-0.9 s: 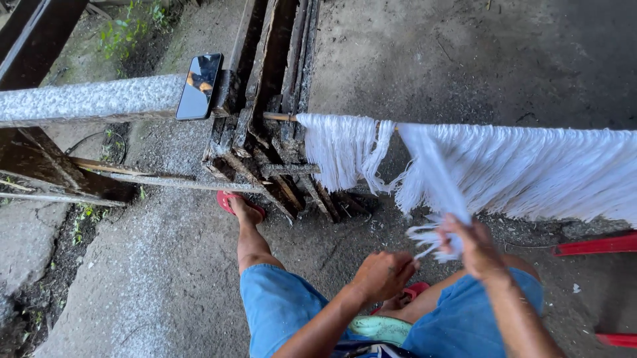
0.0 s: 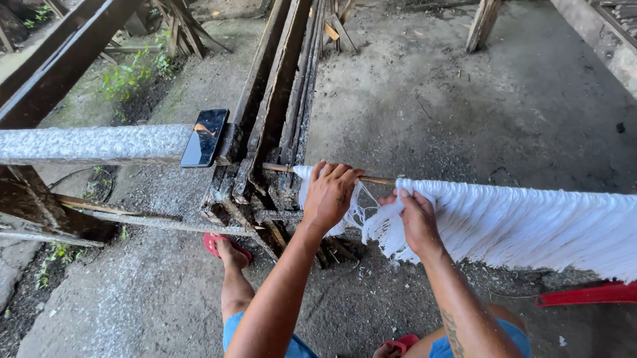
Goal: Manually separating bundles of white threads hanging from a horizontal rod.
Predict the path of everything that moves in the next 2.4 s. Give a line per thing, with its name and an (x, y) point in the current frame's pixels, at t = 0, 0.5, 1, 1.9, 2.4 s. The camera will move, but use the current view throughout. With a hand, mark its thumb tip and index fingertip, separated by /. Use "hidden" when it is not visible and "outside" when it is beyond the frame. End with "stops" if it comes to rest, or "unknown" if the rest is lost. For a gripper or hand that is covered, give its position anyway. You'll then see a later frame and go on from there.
small bundle of white threads: (394, 219) (398, 231) (395, 241) (401, 231) (380, 232)
left hand: (356, 183)/(361, 176) (360, 192)/(362, 175) (380, 232)/(381, 220) (402, 253)/(397, 248) (378, 263)/(379, 261)
right hand: (402, 189)/(392, 190) (382, 248)/(378, 260) (392, 270)/(373, 274) (400, 247)/(396, 245) (394, 259)/(395, 263)

